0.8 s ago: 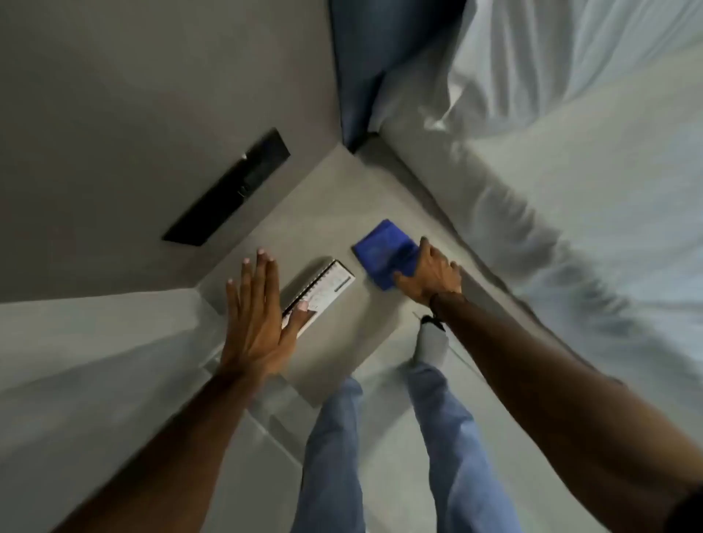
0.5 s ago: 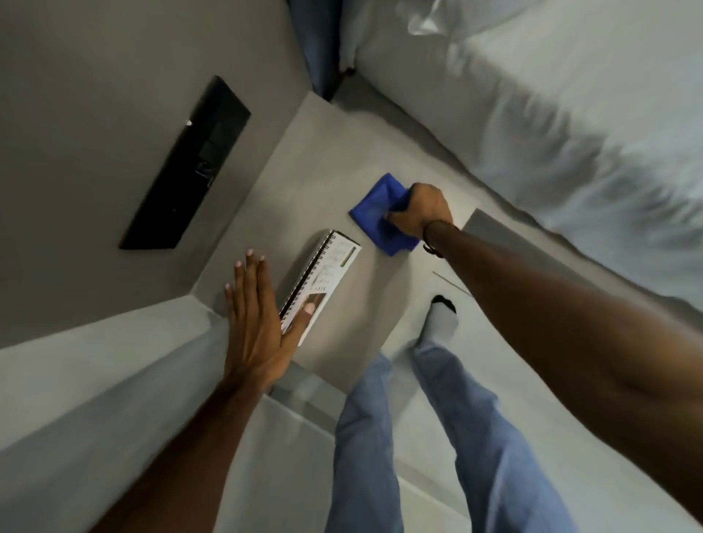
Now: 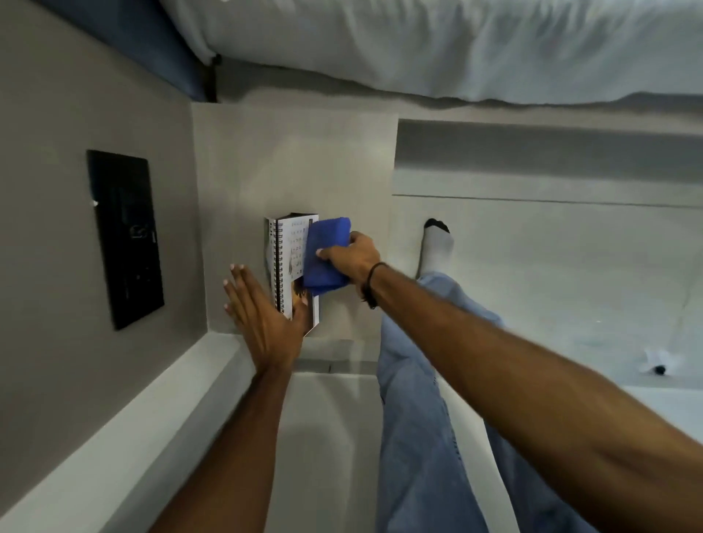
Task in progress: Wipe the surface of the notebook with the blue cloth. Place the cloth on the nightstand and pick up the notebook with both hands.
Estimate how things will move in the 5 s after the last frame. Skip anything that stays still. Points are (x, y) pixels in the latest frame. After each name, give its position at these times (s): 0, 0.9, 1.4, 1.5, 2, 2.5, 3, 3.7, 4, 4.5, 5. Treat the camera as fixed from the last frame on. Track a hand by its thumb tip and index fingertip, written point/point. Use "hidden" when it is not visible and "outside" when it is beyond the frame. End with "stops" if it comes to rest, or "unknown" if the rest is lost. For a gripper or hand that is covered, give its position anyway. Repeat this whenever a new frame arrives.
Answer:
folded blue cloth: (326, 254) (311, 254) (307, 254) (306, 258) (299, 248) (304, 258) (300, 270) (319, 202) (316, 168) (326, 152) (326, 152)
white spiral-bound notebook: (293, 271) (293, 275) (293, 274) (295, 273) (289, 275) (291, 273) (290, 273) (289, 272) (290, 265) (279, 288) (328, 308)
left hand: (302, 295)/(242, 270) (301, 301)/(253, 265) (302, 303)/(254, 266) (302, 304)/(254, 266) (298, 299)/(249, 265) (298, 299)/(250, 264) (297, 302)/(250, 266) (298, 301)/(250, 266) (302, 302)/(245, 268) (237, 338)/(276, 338) (280, 363)/(310, 344)
right hand: (317, 252)/(334, 244) (301, 262)/(319, 246) (297, 268)/(311, 253) (300, 270)/(310, 258) (294, 247)/(300, 252) (297, 263)/(307, 261) (289, 265)/(303, 268) (310, 202)/(316, 197) (315, 171)/(317, 155) (248, 229)/(291, 222) (300, 241)/(332, 226)

